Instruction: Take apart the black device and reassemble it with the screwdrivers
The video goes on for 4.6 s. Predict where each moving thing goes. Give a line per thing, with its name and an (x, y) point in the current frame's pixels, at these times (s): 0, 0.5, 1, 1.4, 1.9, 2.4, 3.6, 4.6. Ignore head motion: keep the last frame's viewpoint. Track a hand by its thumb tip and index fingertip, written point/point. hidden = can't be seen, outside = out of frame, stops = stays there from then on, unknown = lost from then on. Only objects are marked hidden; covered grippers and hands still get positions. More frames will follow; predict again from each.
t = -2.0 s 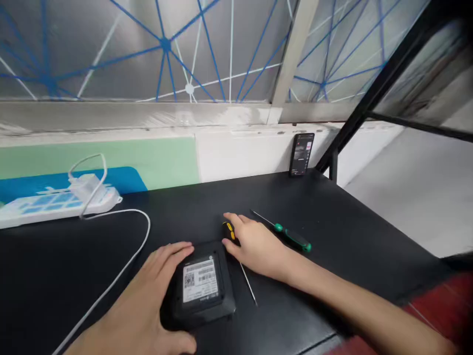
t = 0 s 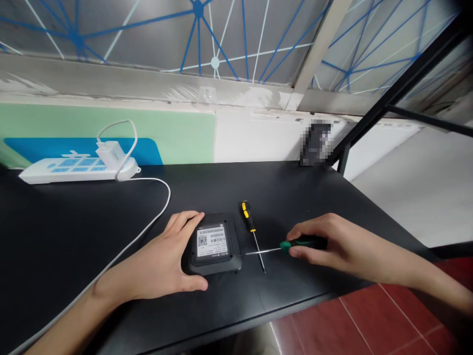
green and black screwdriver: (286, 247) (281, 233) (279, 225) (277, 225) (274, 224) (274, 225) (283, 218) (284, 221)
right hand: (292, 252)/(287, 247) (285, 234)/(285, 235) (281, 228)/(281, 230) (281, 226)/(281, 228) (279, 223)/(279, 228) (278, 224)/(278, 229) (286, 221)/(290, 223) (214, 202)/(226, 214)

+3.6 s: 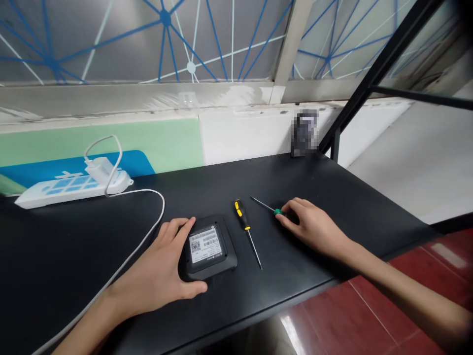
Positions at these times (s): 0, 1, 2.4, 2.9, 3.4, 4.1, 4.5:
black device cover with white label and metal plate: (208, 247) (215, 244) (213, 246) (212, 246) (211, 247) (213, 251) (212, 255)
yellow and black screwdriver: (247, 228) (247, 228) (247, 228) (247, 228) (247, 228) (235, 214) (186, 252)
left hand: (203, 279)/(198, 219) (207, 278)/(199, 217) (207, 279)/(193, 215) (206, 279)/(197, 217) (206, 281)/(197, 219) (205, 286)/(196, 221) (209, 289)/(199, 223)
right hand: (280, 215)/(286, 217) (207, 205)/(221, 215) (202, 211)/(218, 225) (204, 231)/(212, 214) (220, 286)/(207, 213) (233, 194)/(235, 166) (184, 259)/(166, 227)

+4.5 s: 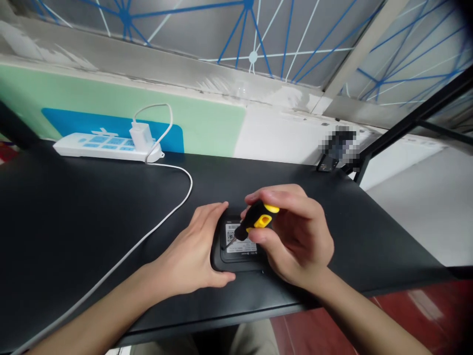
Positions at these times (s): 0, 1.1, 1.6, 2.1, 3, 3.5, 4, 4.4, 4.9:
black device cover with white label and metal plate: (239, 243) (235, 242) (233, 243) (241, 236) (238, 239) (239, 239) (239, 238) (238, 240) (254, 228)
yellow and black screwdriver: (244, 230) (242, 217) (243, 215) (239, 220) (286, 244) (301, 252) stops
left hand: (231, 274)/(230, 209) (232, 270)/(235, 213) (232, 270)/(236, 213) (231, 268)/(235, 214) (228, 269)/(226, 208) (229, 269)/(226, 209) (227, 271)/(226, 208) (225, 270)/(227, 205) (205, 267)/(207, 198)
right hand: (249, 235)/(263, 196) (239, 216)/(217, 207) (232, 216)/(219, 208) (227, 222)/(220, 201) (256, 204)/(256, 196) (242, 204)/(250, 215) (239, 198)/(248, 217) (247, 282)/(236, 205) (261, 261)/(259, 193)

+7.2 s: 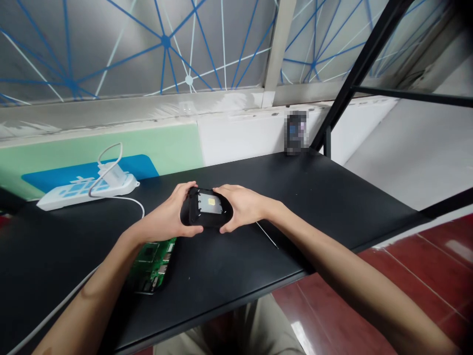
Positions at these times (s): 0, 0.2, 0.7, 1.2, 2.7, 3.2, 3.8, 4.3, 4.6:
black device cover with white label and metal plate: (208, 207) (207, 210) (208, 209) (208, 207) (217, 236) (217, 241) (220, 243) stops
yellow and black screwdriver: (260, 227) (260, 227) (260, 227) (260, 227) (250, 216) (235, 193) (226, 200) (222, 204) (222, 205)
left hand: (203, 228)/(197, 182) (201, 233)/(196, 183) (201, 232)/(195, 186) (199, 217)/(193, 184) (209, 264)/(201, 217) (210, 268)/(202, 220) (213, 272)/(206, 224) stops
right hand: (222, 233)/(210, 193) (223, 232)/(211, 190) (222, 231)/(211, 188) (221, 231)/(213, 183) (236, 203)/(233, 194) (233, 181)/(238, 157) (226, 192)/(230, 166) (222, 192)/(221, 178) (224, 190)/(221, 180)

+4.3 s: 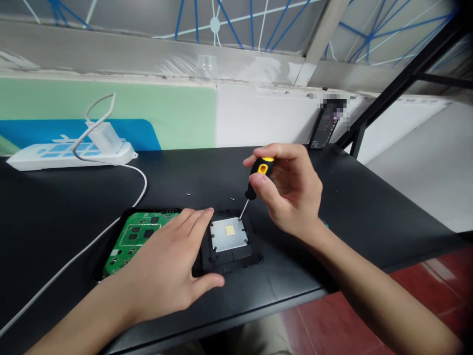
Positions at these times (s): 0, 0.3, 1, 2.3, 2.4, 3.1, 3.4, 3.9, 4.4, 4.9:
yellow and black screwdriver: (251, 194) (250, 195) (248, 199) (252, 196) (254, 195) (256, 194) (254, 195) (256, 196) (262, 183) (264, 173)
tiny black screw: hidden hidden hidden hidden hidden hidden hidden hidden (239, 210) (243, 201)
right hand: (252, 177)/(257, 157) (256, 175)/(256, 160) (255, 183)/(247, 161) (264, 173)/(258, 155) (284, 166)/(262, 148) (278, 171)/(267, 148) (269, 172)/(261, 153) (287, 173)/(266, 147) (278, 168)/(288, 135) (270, 154)/(279, 138)

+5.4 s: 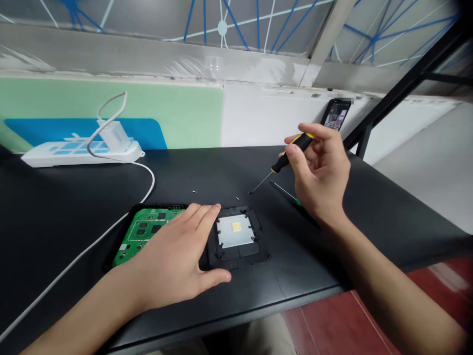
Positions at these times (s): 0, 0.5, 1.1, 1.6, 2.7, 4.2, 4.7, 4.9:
yellow and black screwdriver: (276, 168) (276, 168) (278, 167) (278, 166) (269, 202) (268, 204) (268, 212) (271, 216)
tiny black screw: (250, 193) (252, 196) (250, 196) (260, 192) hidden hidden hidden hidden
right hand: (287, 149)/(297, 128) (289, 148)/(298, 129) (287, 144)/(296, 132) (289, 144)/(298, 130) (273, 184)/(285, 152) (282, 186)/(279, 158) (277, 201)/(278, 178) (303, 207)/(281, 188)

